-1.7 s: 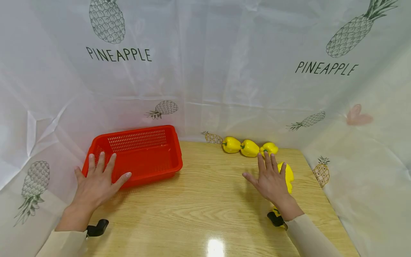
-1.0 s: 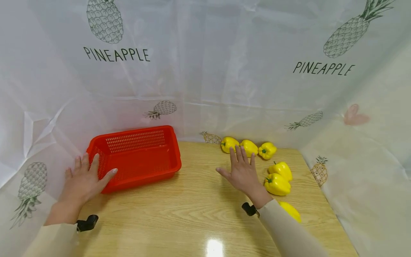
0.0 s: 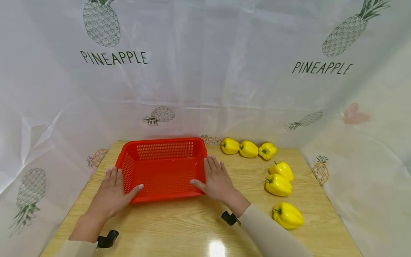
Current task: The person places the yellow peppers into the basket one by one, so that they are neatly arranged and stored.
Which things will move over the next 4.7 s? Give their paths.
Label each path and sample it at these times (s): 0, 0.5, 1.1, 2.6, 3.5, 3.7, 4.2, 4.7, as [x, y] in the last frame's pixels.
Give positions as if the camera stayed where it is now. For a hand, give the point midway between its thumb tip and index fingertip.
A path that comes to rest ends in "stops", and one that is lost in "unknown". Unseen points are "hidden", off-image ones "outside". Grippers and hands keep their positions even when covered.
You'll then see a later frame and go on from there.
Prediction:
red plastic basket: [163, 170] [189, 173] [199, 174] stops
yellow bell pepper: [288, 216] [288, 216] [288, 216] [288, 216] [288, 216] [288, 216] [286, 211] [280, 206]
left hand: [127, 180] [156, 181] [165, 185] stops
right hand: [199, 171] [220, 181] [234, 182] [271, 192] [291, 216] [291, 215] [291, 211] [285, 205]

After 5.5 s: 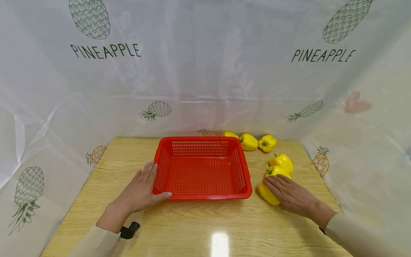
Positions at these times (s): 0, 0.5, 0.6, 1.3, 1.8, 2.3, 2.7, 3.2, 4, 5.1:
yellow bell pepper: [268, 193] [263, 190] [261, 189] [262, 171] [253, 162] [236, 154] [219, 151] [203, 150] [187, 152] [180, 159]
right hand: [273, 195] [266, 194] [265, 193] [265, 172] [258, 164] [238, 156] [221, 151] [205, 151] [186, 154] [179, 159]

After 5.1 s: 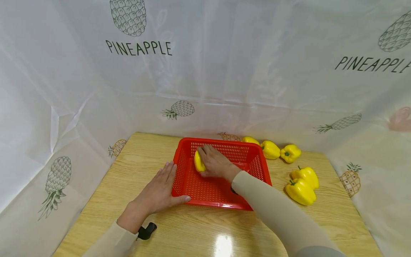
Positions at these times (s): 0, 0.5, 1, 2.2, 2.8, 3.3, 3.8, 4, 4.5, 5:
right hand: [199, 161] [198, 162] [198, 163] [201, 161] [222, 158] [270, 162] [301, 185] [305, 191] [307, 198] [308, 199]

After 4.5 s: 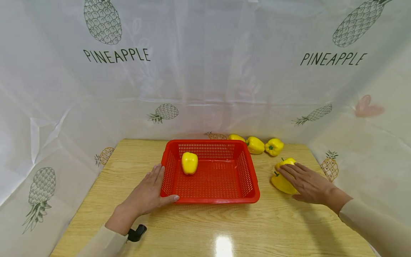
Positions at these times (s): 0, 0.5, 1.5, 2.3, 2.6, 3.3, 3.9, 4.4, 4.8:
yellow bell pepper: [283, 183] [283, 183] [277, 182] [269, 179] [267, 177] [267, 171] [261, 159] [245, 151] [230, 149]
right hand: [289, 187] [291, 188] [284, 183] [272, 181] [272, 181] [270, 174] [265, 160] [249, 154] [235, 151]

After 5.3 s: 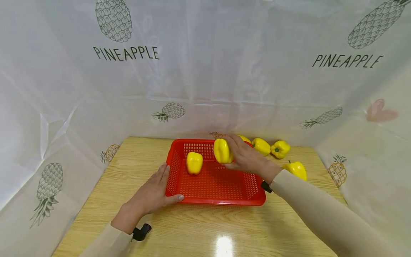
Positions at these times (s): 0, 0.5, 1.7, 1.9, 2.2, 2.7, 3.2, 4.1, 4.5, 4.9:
yellow bell pepper: [222, 151] [213, 152] [213, 163] stops
right hand: [224, 152] [213, 152] [214, 165] [214, 165] [214, 165] [212, 165] [211, 165] [220, 157] [245, 153] [283, 160]

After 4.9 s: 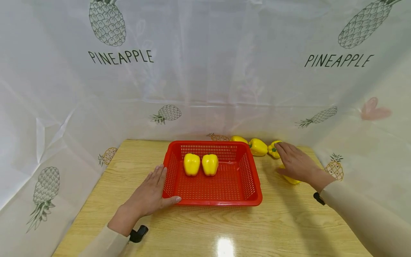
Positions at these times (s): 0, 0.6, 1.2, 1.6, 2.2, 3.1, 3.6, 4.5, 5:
yellow bell pepper: [290, 176] [290, 176] [290, 173] [287, 172] [276, 169] [268, 158] [258, 153] [232, 153] [227, 157]
right hand: [279, 159] [295, 174] [297, 177] [293, 173] [282, 172] [273, 161] [263, 155] [235, 154] [229, 159]

